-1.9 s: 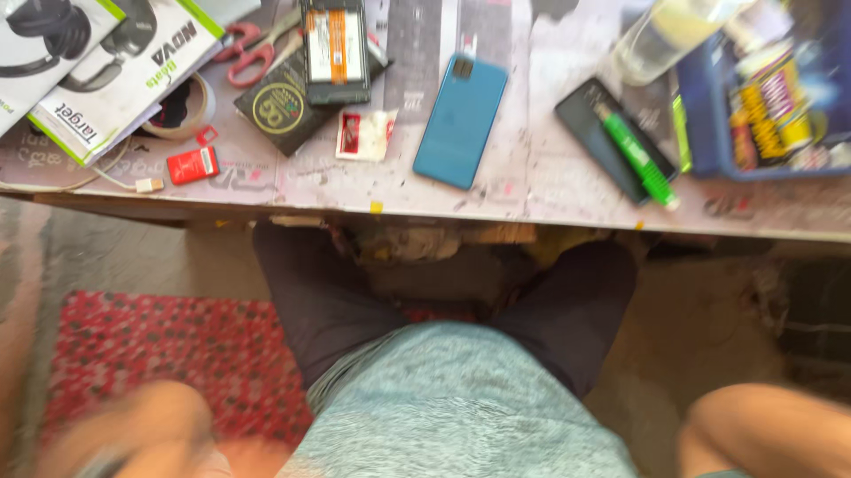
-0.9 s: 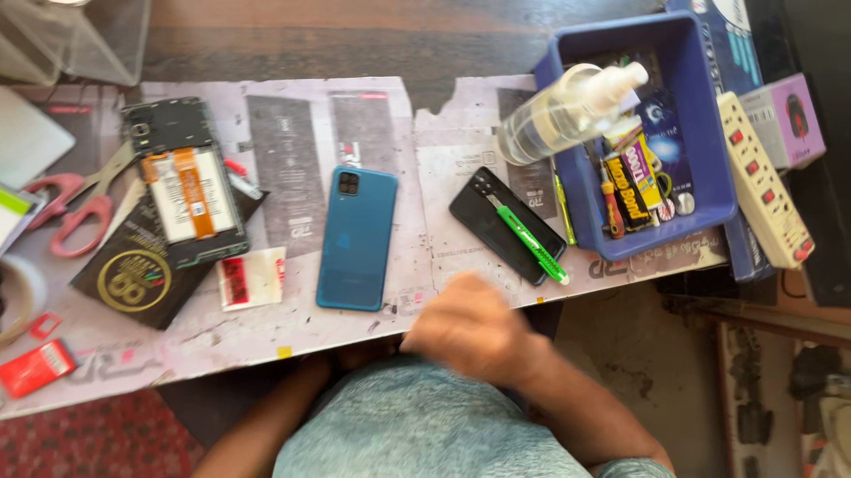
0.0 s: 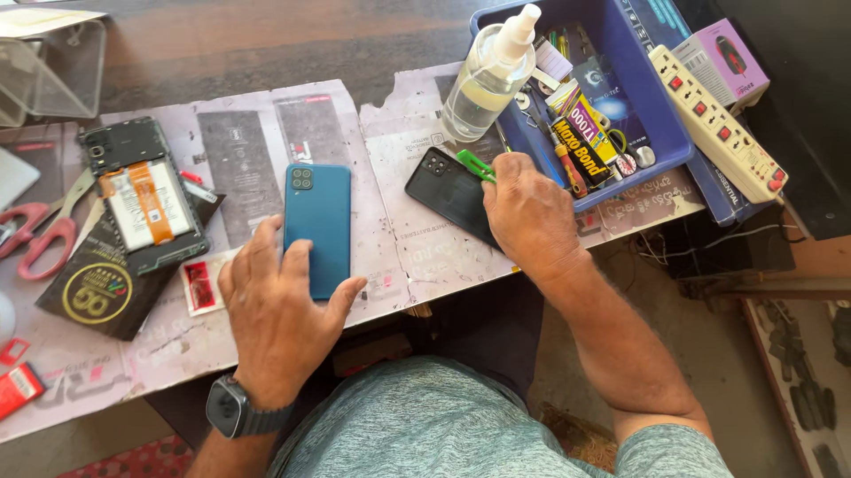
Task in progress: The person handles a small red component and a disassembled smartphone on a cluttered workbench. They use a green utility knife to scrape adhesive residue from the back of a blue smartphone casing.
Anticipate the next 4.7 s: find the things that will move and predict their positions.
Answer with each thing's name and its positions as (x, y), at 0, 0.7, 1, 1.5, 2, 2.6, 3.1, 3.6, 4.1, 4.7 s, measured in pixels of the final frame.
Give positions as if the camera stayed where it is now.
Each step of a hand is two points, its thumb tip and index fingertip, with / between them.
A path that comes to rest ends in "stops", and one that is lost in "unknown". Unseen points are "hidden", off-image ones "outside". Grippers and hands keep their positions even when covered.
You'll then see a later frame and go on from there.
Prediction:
green utility knife: (481, 169) (468, 145) (456, 159) (346, 166) (328, 134) (445, 186) (370, 188) (477, 142) (312, 98) (391, 154)
blue smartphone casing: (318, 230) (318, 230) (318, 230) (323, 237) (325, 235) (298, 281) (341, 253) (417, 194) (281, 155) (269, 162)
left hand: (359, 280)/(307, 242) (339, 280)/(301, 262) (328, 283)/(297, 269) (332, 309)/(304, 278) (329, 296)/(267, 247) (280, 308)/(263, 271) (232, 267)/(145, 259) (203, 197)/(107, 182) (176, 206)/(92, 196) (266, 277)/(238, 273)
right hand: (482, 186)/(500, 174) (494, 173)/(481, 141) (474, 175)/(460, 148) (339, 199)/(354, 165) (320, 178)/(330, 163) (432, 210)/(446, 188) (348, 235)/(342, 192) (428, 189)/(436, 138) (289, 138)/(299, 105) (401, 186)/(408, 171)

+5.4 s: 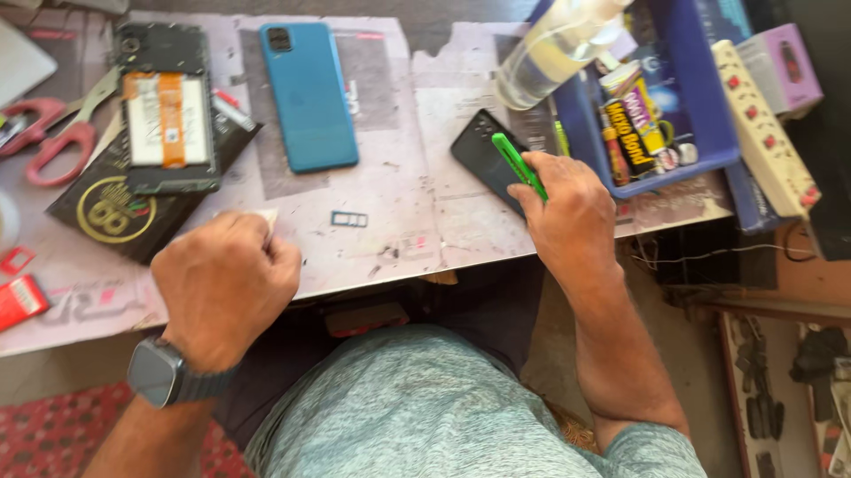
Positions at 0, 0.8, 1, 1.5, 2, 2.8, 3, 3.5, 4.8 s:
green utility knife: (523, 170) (514, 201) stops
small red and clear plastic pouch: (267, 219) (296, 228) (292, 225) (303, 227) (308, 233) (238, 250) (221, 254) (271, 257) (299, 246)
SIM card tray: (350, 219) (350, 219) (350, 219) (350, 219) (350, 219) (350, 219) (339, 231) (373, 121) (281, 156)
left hand: (275, 236)/(259, 247) (302, 240)/(293, 251) (302, 234)/(304, 241) (315, 235)/(314, 232) (309, 234)/(314, 232) (232, 228)/(218, 206) (219, 234)/(202, 211) (264, 231)/(255, 220) (299, 222)/(296, 219)
right hand: (509, 188)/(525, 158) (344, 248)/(335, 217) (318, 249)/(302, 216) (326, 250)/(311, 222) (326, 246)/(310, 222) (340, 241)/(332, 223) (340, 239)/(329, 226) (370, 132)/(372, 118) (309, 228)/(300, 216)

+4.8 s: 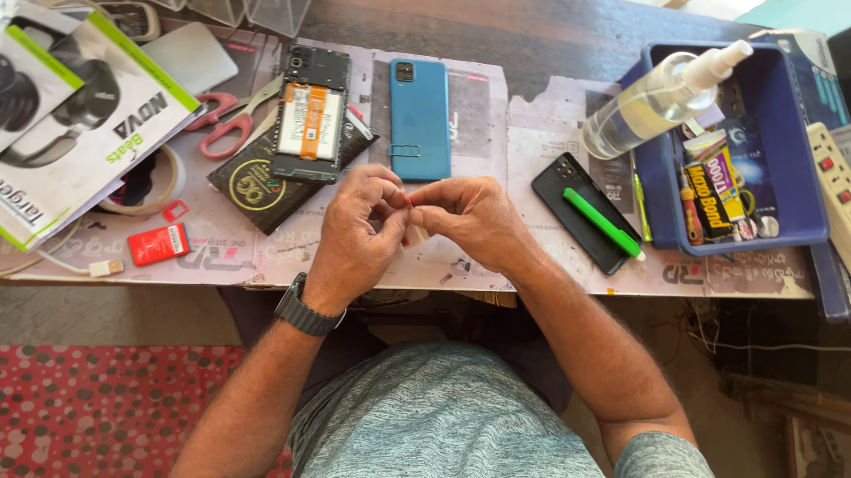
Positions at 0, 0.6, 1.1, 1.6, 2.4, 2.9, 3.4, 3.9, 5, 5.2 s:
small red and clear plastic pouch: (411, 226) (414, 224) (412, 225) (417, 243) (428, 224) (428, 221) (431, 222) (430, 212) (440, 219) (441, 221)
left hand: (406, 208)/(404, 205) (411, 205)/(414, 211) (404, 201)/(412, 210) (412, 216)/(406, 232) (445, 245)/(432, 187) (449, 238)/(436, 200) (449, 240)/(436, 188) (450, 233)/(423, 196) (456, 243)/(431, 205) (457, 244)/(432, 207)
right hand: (413, 216)/(404, 205) (420, 209)/(405, 202) (417, 213)/(404, 204) (419, 223)/(421, 216) (427, 199)/(434, 209) (429, 200)/(440, 208) (437, 205)/(444, 206) (447, 197)/(446, 197) (512, 207)/(516, 209) (513, 211)/(514, 209)

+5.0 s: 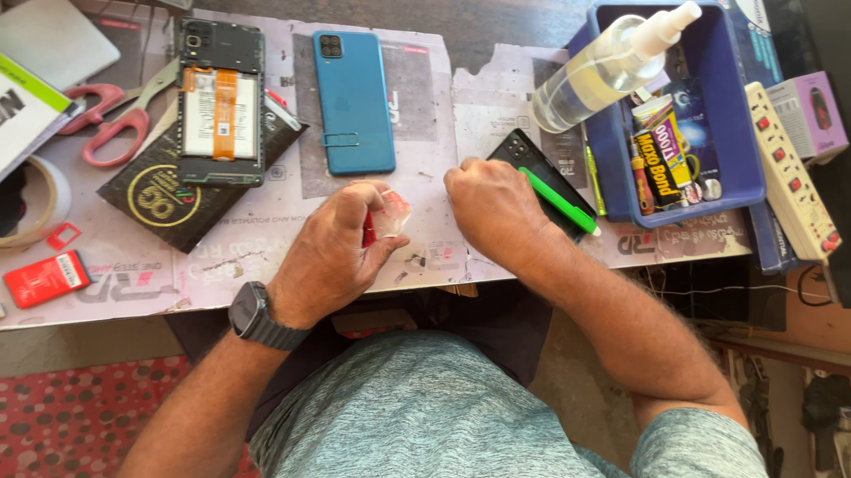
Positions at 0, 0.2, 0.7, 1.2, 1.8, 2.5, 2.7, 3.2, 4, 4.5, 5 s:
right hand: (461, 196)/(465, 197) (463, 199)/(464, 197) (414, 204)/(416, 197) (432, 194)/(433, 182) (463, 192)/(473, 190) (467, 207)/(474, 203) (461, 206)/(469, 200) (412, 204)/(404, 192) (471, 209)/(470, 206) (407, 208)/(405, 199) (496, 196)/(500, 189)

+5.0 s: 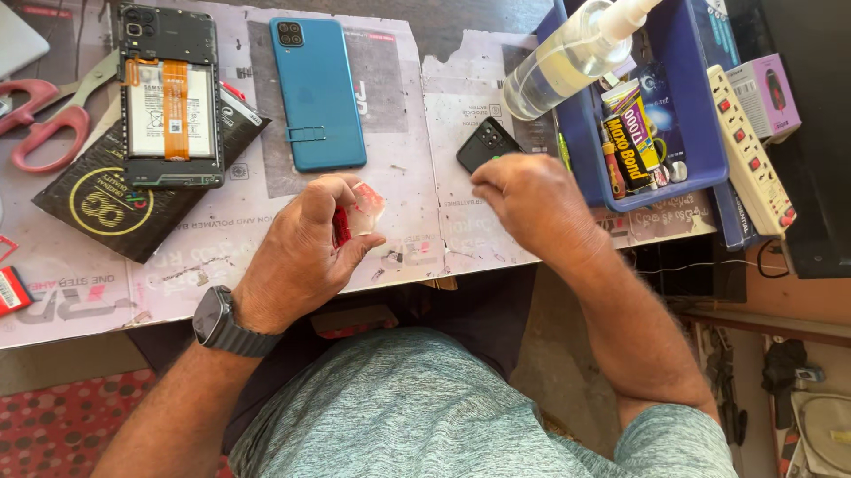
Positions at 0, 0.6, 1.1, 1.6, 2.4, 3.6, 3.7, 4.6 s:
small red and clear plastic pouch: (358, 212) (358, 213) (358, 211) (361, 212) (357, 218) (127, 257) (125, 265) (115, 289)
left hand: (380, 238)/(345, 198) (380, 239)/(342, 198) (381, 239)/(344, 198) (382, 240)/(345, 200) (385, 243)/(346, 201) (216, 264)/(107, 265) (209, 269)/(105, 273) (94, 272)/(90, 265)
right hand: (471, 186)/(475, 179) (458, 189)/(472, 191) (459, 216)/(458, 210) (453, 219)/(458, 214) (385, 207)/(386, 194) (286, 228)/(272, 222) (289, 223)/(269, 221) (251, 259)/(248, 237)

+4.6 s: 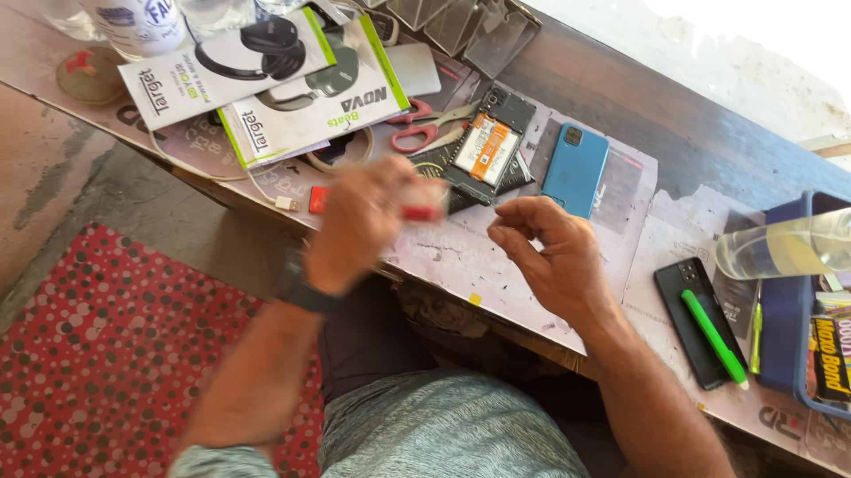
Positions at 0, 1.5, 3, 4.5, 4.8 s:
small red and clear plastic pouch: (420, 202) (393, 128) stops
disassembled smartphone with exposed battery: (491, 143) (491, 120) (602, 250) (494, 136) (474, 126)
left hand: (410, 186)/(414, 181) (500, 103)/(481, 85) (601, 253)/(607, 225) (507, 106)/(506, 107) (491, 103)/(455, 89)
right hand: (497, 234)/(503, 218) (615, 296)/(630, 284) (641, 314)/(636, 281) (591, 263)/(611, 247) (586, 178)/(597, 160)

